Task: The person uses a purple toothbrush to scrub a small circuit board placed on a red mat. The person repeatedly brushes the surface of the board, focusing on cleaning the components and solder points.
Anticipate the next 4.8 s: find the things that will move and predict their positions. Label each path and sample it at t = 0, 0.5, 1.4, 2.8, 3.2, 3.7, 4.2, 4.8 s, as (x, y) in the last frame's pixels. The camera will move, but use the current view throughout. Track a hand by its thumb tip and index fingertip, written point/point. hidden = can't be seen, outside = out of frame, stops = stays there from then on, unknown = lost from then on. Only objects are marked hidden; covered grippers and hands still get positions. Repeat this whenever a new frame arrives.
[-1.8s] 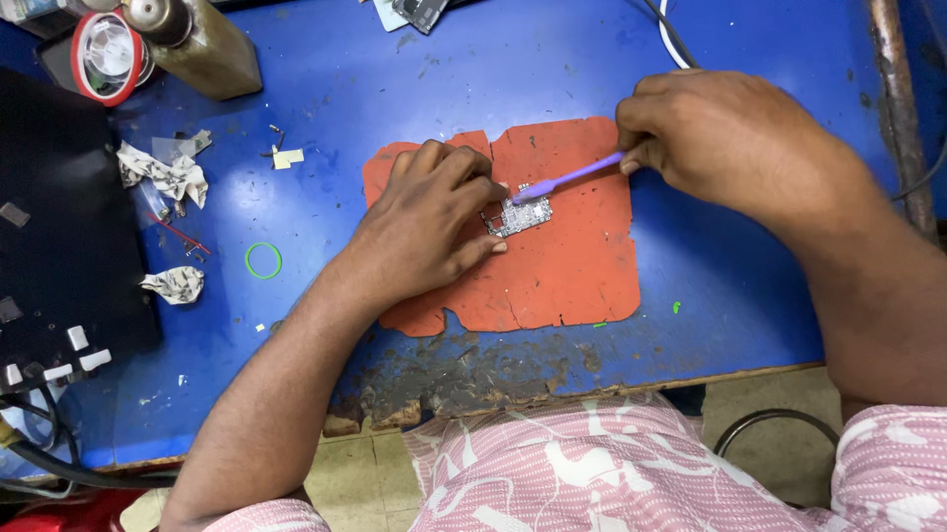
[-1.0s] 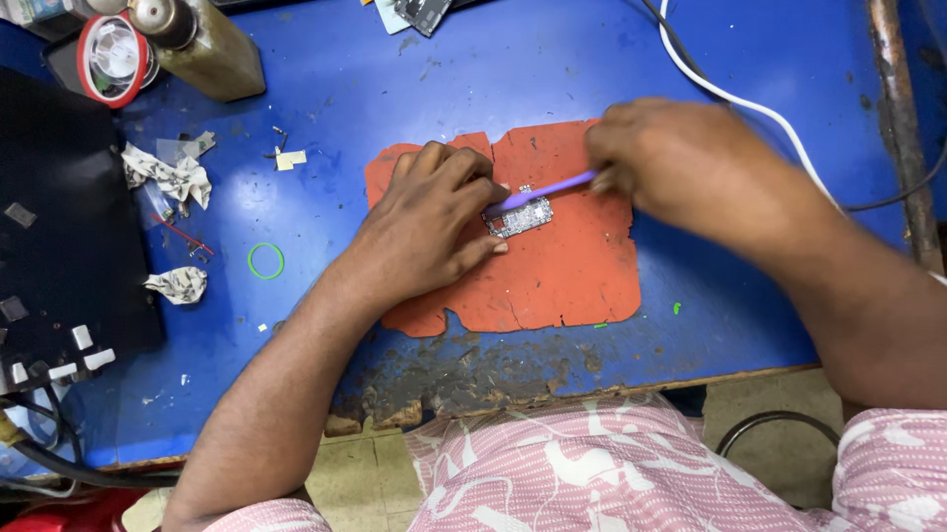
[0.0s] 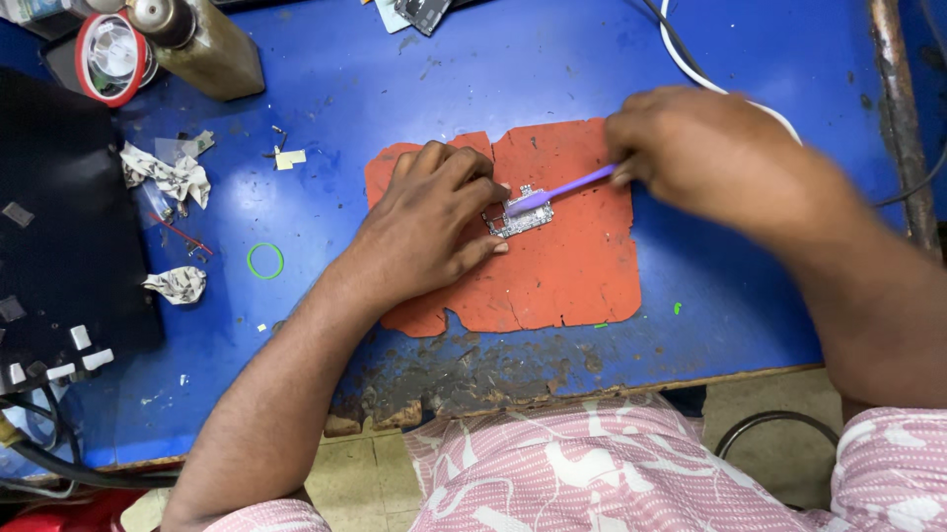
purple toothbrush: (570, 186) (551, 193) (563, 193) (550, 215) (537, 217) (569, 192) (544, 198) (559, 189)
right hand: (634, 170)/(622, 162) (613, 178)/(617, 162) (635, 174)/(626, 163) (600, 212)/(606, 190) (602, 210)/(607, 192) (614, 194)/(616, 174) (604, 200)/(610, 176) (615, 192)/(616, 171)

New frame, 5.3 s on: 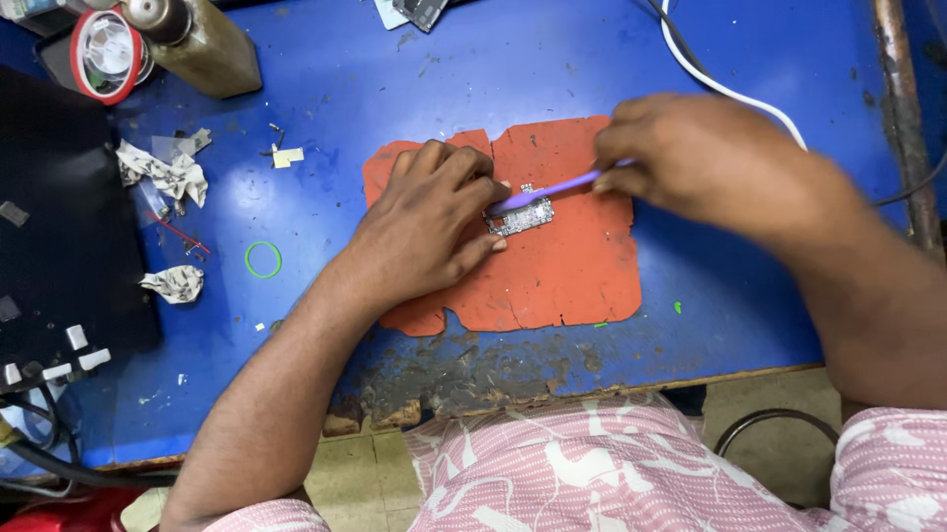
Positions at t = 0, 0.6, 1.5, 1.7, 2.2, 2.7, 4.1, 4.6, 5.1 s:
purple toothbrush: (553, 189) (545, 193) (566, 182) (569, 186) (558, 187) (572, 182) (571, 178) (539, 200) (565, 168)
right hand: (613, 190)/(617, 174) (604, 188)/(614, 173) (617, 185)/(615, 167) (612, 189)/(610, 171) (616, 188)/(622, 169) (612, 187)/(613, 166) (620, 183)/(620, 166) (586, 195)/(595, 181) (616, 145)/(600, 126)

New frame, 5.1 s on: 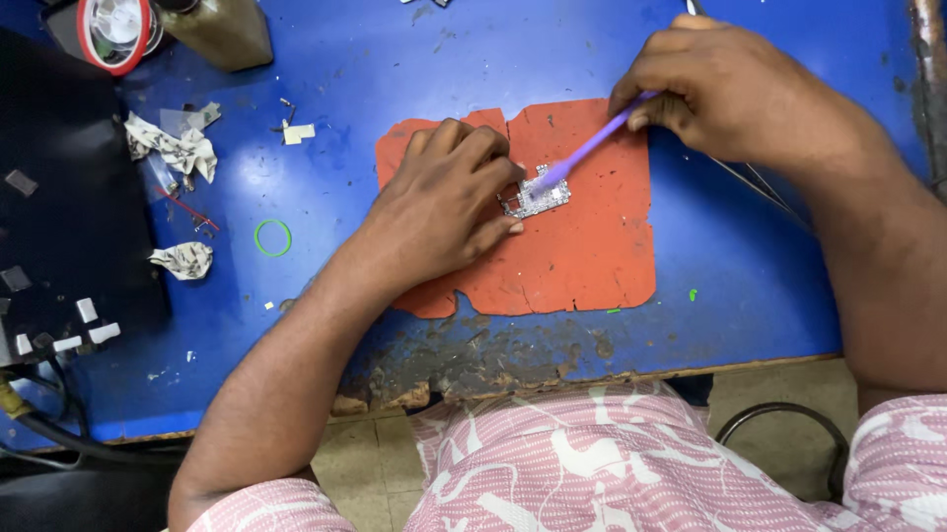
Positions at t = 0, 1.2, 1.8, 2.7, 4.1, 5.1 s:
purple toothbrush: (583, 151) (555, 176) (578, 157) (588, 154) stops
right hand: (637, 128)/(621, 108) (627, 140)/(617, 132) (633, 135)/(624, 120) stops

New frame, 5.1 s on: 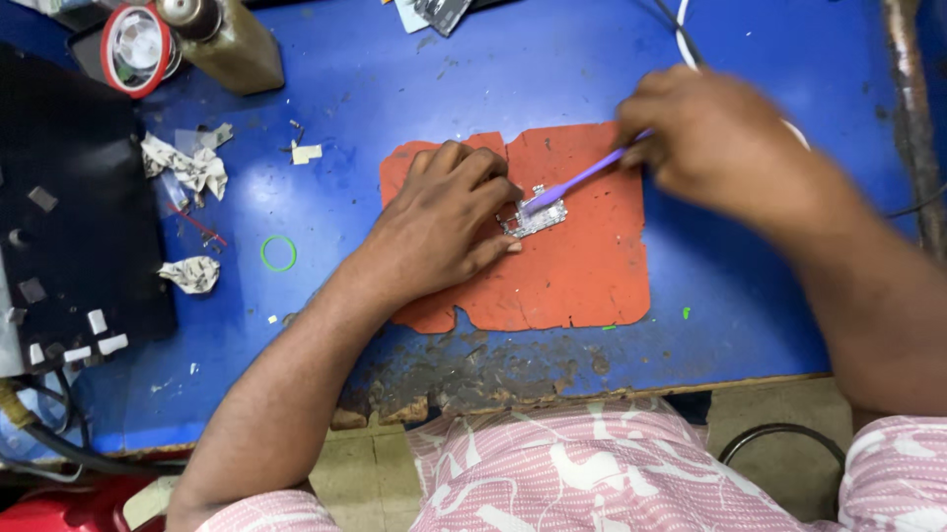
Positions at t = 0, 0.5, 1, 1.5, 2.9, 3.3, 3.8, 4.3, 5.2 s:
purple toothbrush: (583, 177) (569, 187) (577, 180) (564, 188) (581, 176) (584, 170) (563, 184) (585, 171) (581, 177)

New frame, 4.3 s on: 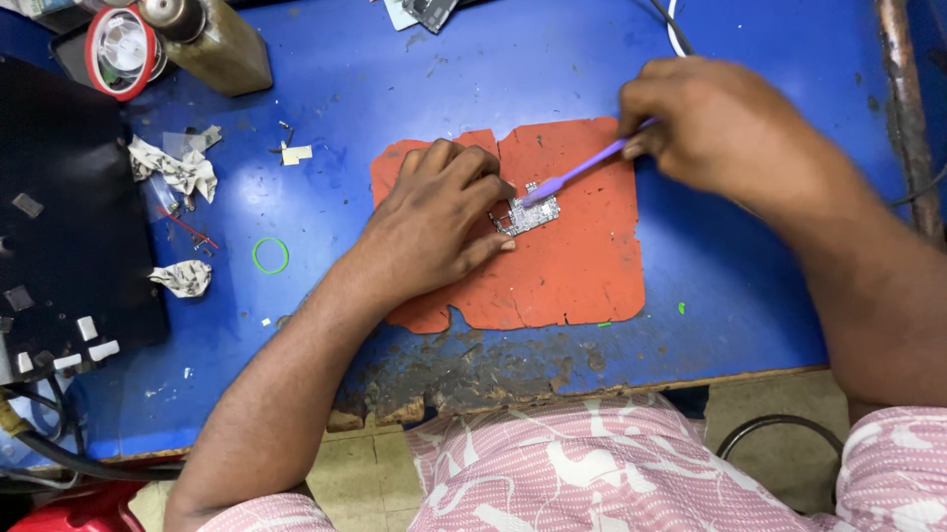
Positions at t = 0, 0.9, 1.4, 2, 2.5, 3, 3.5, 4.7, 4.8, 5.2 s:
purple toothbrush: (582, 168) (577, 175) (566, 181) (586, 166) (560, 191) (582, 171) (554, 190) (577, 174) (555, 190) (557, 190)

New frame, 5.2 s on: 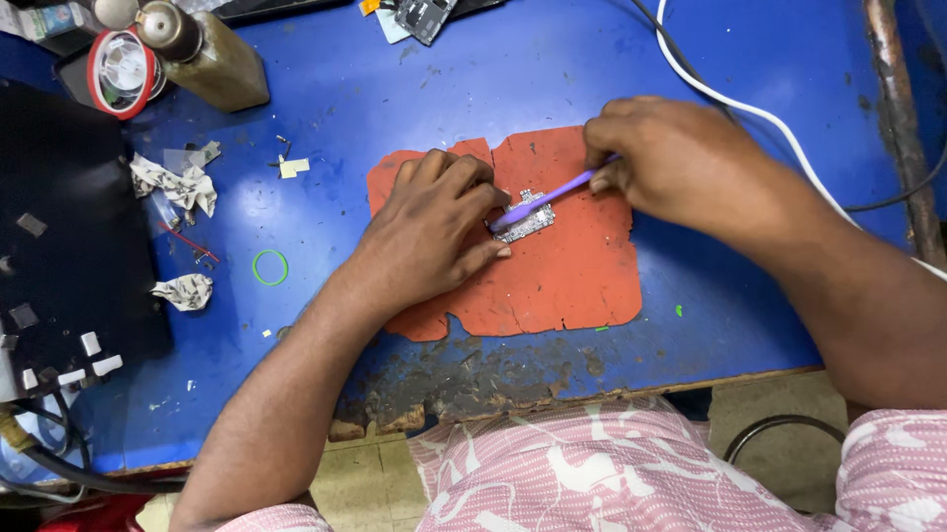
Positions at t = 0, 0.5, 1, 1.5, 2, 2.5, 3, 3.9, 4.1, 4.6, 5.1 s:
purple toothbrush: (549, 198) (577, 172) (550, 197) (577, 178) (548, 204) (573, 189) (549, 202) (548, 196) (578, 180) (548, 200) (572, 180)

